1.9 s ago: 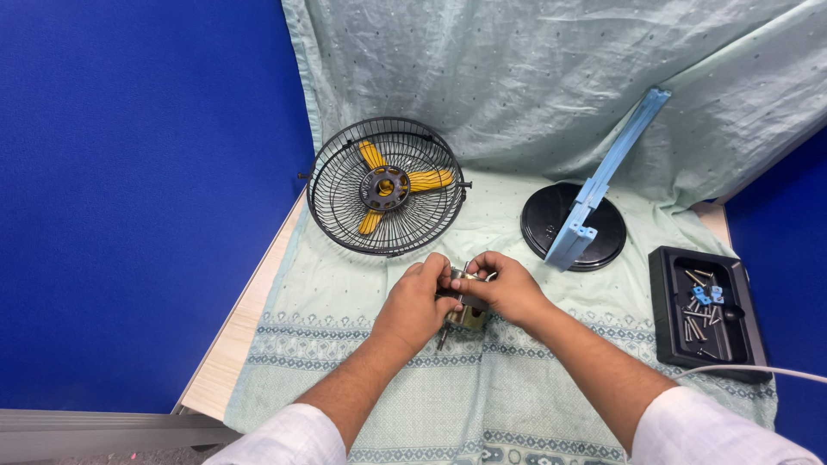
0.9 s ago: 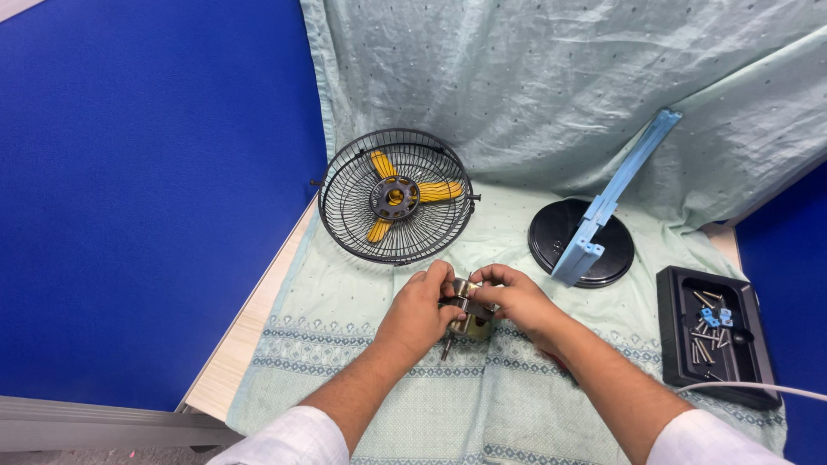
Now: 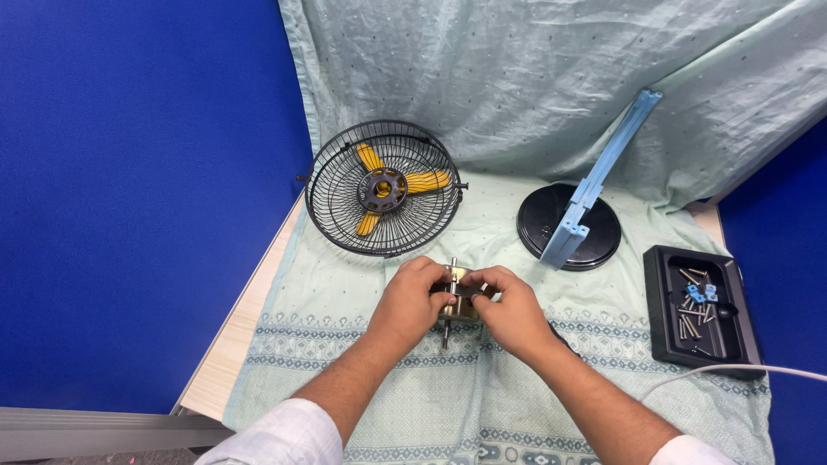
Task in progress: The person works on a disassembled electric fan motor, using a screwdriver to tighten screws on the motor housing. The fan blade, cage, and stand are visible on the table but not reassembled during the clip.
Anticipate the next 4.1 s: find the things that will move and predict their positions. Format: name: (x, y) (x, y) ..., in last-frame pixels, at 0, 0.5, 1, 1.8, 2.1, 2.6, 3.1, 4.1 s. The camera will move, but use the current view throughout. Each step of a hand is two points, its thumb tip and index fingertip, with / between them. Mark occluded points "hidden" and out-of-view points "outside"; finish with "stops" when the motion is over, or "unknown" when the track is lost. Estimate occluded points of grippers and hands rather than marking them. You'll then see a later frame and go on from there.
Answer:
metal fan motor: (456, 300) (454, 296) (450, 287) stops
red and black screwdriver: (558, 336) (558, 336) (545, 327) (602, 315) (567, 312) (533, 352) (516, 342) (513, 340)
left hand: (453, 299)/(447, 279) (451, 297)/(442, 278) (445, 285)/(432, 272) (447, 286)/(430, 275) (450, 280)/(436, 267) (448, 278)/(441, 254) (444, 282)/(436, 262) (444, 284)/(434, 269)
right hand: (474, 299)/(467, 283) (467, 303)/(457, 275) (552, 346)/(555, 331) (580, 323)/(593, 306) (626, 324)/(614, 325) (583, 385)/(555, 375) (536, 361)/(529, 356) (528, 355)/(519, 353)

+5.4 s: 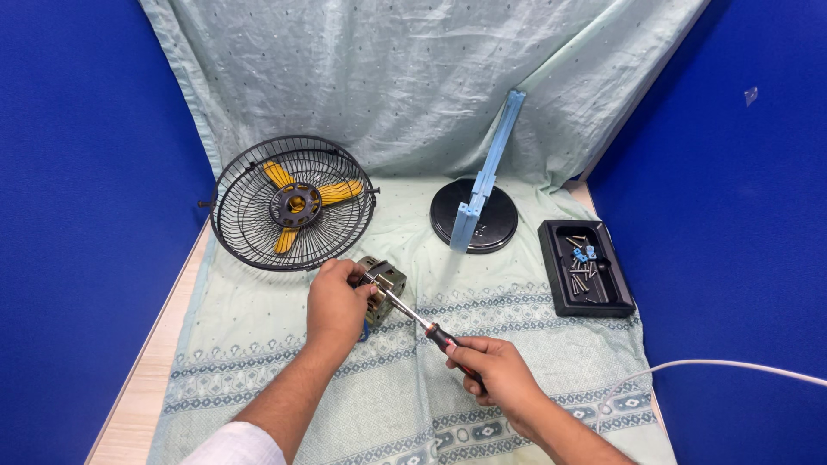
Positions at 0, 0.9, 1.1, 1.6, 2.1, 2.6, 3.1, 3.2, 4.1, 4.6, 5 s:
right hand: (452, 351)/(444, 351) (444, 363)/(448, 352) (450, 360)/(459, 336) (450, 348)/(453, 346) (460, 333)/(459, 359) (458, 333)/(461, 361) (453, 335)/(454, 366) (448, 339)/(457, 355) (441, 350)/(454, 355) (441, 341)/(451, 352) (440, 344)/(454, 342)

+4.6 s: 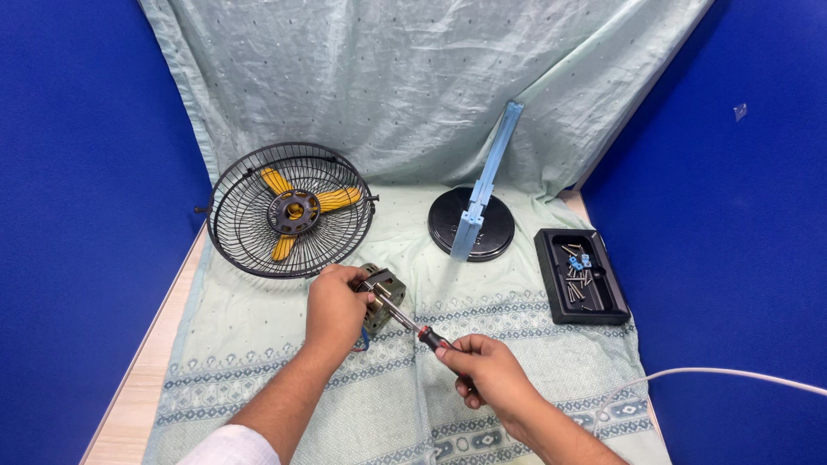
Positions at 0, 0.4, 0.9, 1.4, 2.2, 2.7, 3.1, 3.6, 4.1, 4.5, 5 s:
left hand: (372, 297)/(367, 278) (372, 295)/(367, 277) (372, 298)/(366, 278) (372, 298)/(367, 278) (373, 297)/(369, 277) (375, 296)/(371, 275) (376, 294)/(372, 274) (379, 295)/(374, 273) (374, 283)/(373, 275) (369, 278)/(371, 274) (362, 284)/(364, 282)
right hand: (440, 351)/(449, 361) (438, 354)/(452, 352) (443, 345)/(452, 360) (438, 349)/(443, 368) (433, 363)/(453, 361) (445, 343)/(447, 360) (443, 346)/(443, 368) (443, 348)/(455, 357) (451, 335)/(459, 365) (452, 338)/(457, 364) (451, 343)/(458, 368)

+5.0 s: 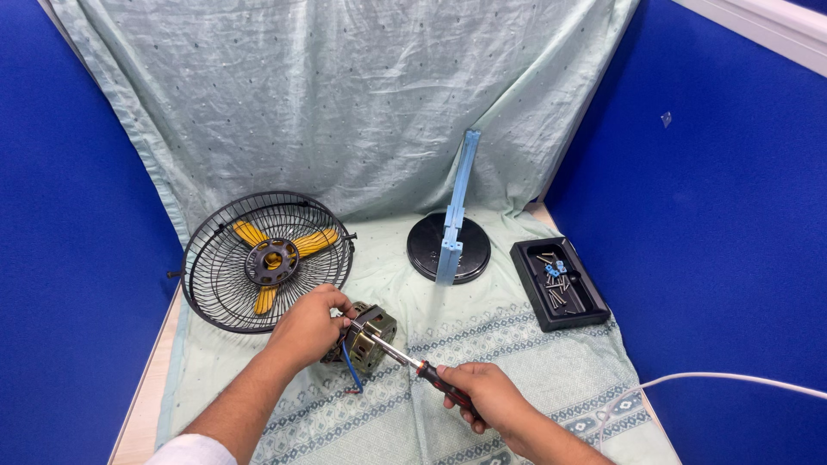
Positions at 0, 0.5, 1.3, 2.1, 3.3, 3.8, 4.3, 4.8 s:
metal fan motor: (366, 336) (366, 333) (363, 334) (379, 306) stops
red and black screwdriver: (426, 371) (444, 367) (440, 373) (433, 358) (422, 357) stops
left hand: (349, 323)/(350, 321) (345, 324)/(345, 311) (372, 379)/(329, 321) (346, 304)/(341, 293) (379, 336)/(354, 316) stops
right hand: (442, 369)/(453, 394) (461, 366)/(469, 393) (457, 374)/(466, 403) (447, 365)/(453, 382) (435, 367)/(439, 379) (427, 386)/(442, 367) (440, 363)/(441, 381) (442, 364)/(449, 387)

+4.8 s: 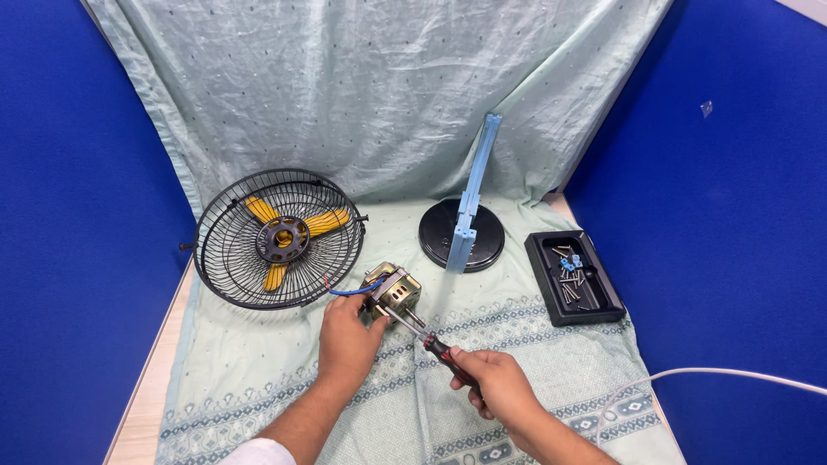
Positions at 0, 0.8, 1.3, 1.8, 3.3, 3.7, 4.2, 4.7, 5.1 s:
red and black screwdriver: (432, 344) (433, 343) (428, 343) (427, 343) (420, 347) (418, 350) (425, 354) (441, 362) (440, 348)
left hand: (386, 319)/(367, 299) (390, 317)/(374, 297) (387, 317)/(369, 295) (386, 316)/(370, 295) (382, 320)/(364, 293) (383, 319)/(363, 296) (385, 321)/(364, 295) (397, 319)/(355, 284) (389, 305)/(356, 271)
right hand: (454, 354)/(459, 376) (446, 378)/(466, 363) (441, 363)/(457, 363) (441, 358)/(453, 365) (430, 374)/(446, 370) (432, 359)/(429, 382) (443, 353)/(430, 377) (457, 361)/(447, 384) (456, 350)/(443, 369)

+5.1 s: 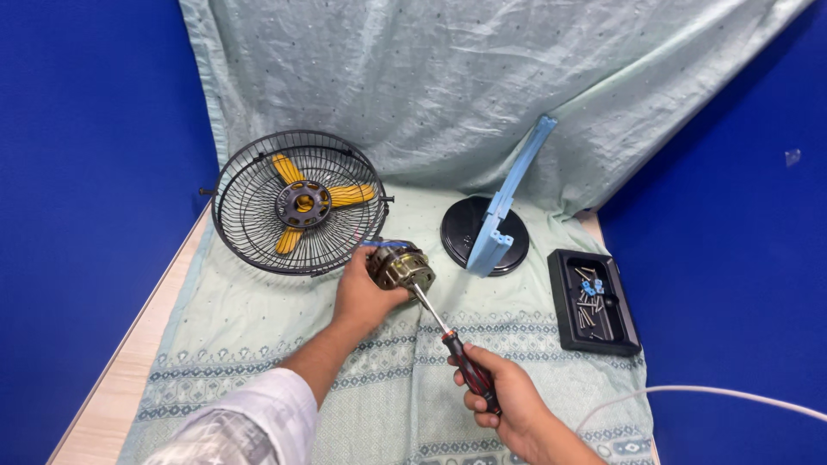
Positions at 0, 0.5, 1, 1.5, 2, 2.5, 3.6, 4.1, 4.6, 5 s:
metal fan motor: (401, 267) (376, 279) (374, 290) (377, 288) stops
red and black screwdriver: (454, 344) (444, 341) (426, 344) (417, 354) (415, 357) (413, 359) (409, 356) (412, 355) (411, 359) (405, 359)
left hand: (406, 292)/(377, 253) (389, 303)/(357, 260) (379, 320)/(339, 280) (372, 325)/(350, 288) (372, 326)/(354, 292) stops
right hand: (471, 348)/(454, 365) (462, 348)/(459, 372) (439, 365)/(436, 369) (426, 375)/(425, 376) (422, 377)/(421, 376) (427, 367)/(424, 394) (429, 364)/(419, 389) (428, 361)/(426, 387) (424, 373)/(424, 387) (419, 369)/(414, 377)

